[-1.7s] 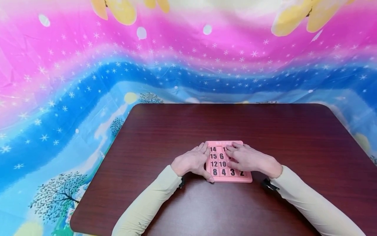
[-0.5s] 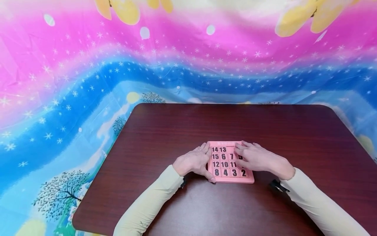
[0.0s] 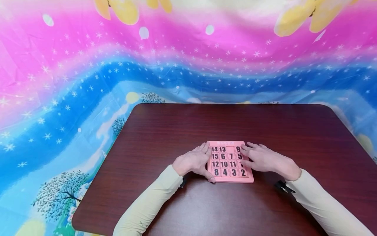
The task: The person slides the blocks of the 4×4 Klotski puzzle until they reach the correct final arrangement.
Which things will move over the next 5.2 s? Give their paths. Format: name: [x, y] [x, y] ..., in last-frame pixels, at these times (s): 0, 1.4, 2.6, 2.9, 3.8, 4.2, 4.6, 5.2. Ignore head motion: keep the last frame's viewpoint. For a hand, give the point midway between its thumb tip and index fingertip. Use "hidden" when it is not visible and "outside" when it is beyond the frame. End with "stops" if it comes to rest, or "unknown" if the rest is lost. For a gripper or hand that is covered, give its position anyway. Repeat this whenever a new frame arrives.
right hand: [243, 157] [241, 164] [243, 163] [242, 162] [243, 160] [247, 172] stops

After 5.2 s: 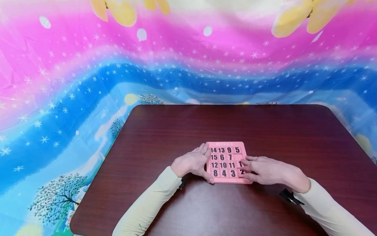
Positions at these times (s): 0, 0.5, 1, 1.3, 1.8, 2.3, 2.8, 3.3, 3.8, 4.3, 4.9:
pink tile number 2: [242, 172] [242, 172] [242, 172] [242, 174] [241, 173] [241, 173] [240, 168] [240, 165] hidden hidden [239, 163]
right hand: [245, 176] [244, 172] [244, 172] [245, 182] [244, 187] [245, 187] [244, 181] [243, 180] [234, 185] [236, 183] [241, 182]

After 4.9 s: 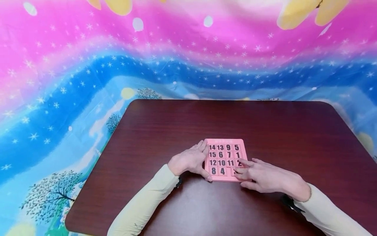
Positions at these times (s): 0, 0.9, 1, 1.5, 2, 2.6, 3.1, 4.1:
pink tile number 4: [223, 171] [223, 171] [223, 171] [223, 171] [222, 172] [227, 172] [231, 172] hidden
right hand: [241, 182] [242, 182] [242, 182] [230, 182] [225, 183] [230, 183] [235, 182] [221, 184]

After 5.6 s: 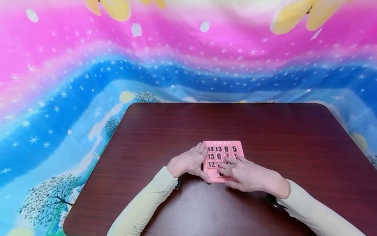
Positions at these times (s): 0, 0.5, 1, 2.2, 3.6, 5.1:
pink tile number 12: [211, 165] [211, 165] [211, 165] [212, 173] stops
pink tile number 15: [211, 157] [211, 157] [211, 157] [211, 157] [211, 161] [211, 165]
right hand: [224, 178] [217, 173] [217, 176] [218, 185] [216, 171] [212, 159]

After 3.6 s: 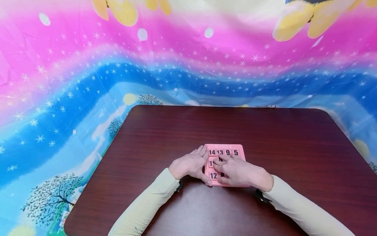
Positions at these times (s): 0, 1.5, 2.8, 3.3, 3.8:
right hand: [217, 174] [214, 161] [217, 168] [224, 163] [219, 162]

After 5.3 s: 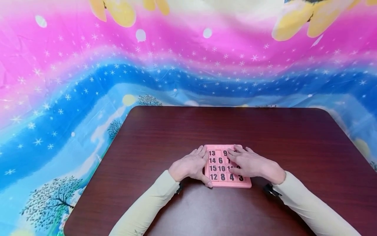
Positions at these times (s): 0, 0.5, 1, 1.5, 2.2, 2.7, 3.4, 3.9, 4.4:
pink tile number 5: hidden hidden [235, 153] [235, 153] [228, 153] stops
right hand: [230, 163] [226, 162] [239, 159] [241, 161] [233, 162] [239, 169] [239, 168] [239, 163] [243, 173]

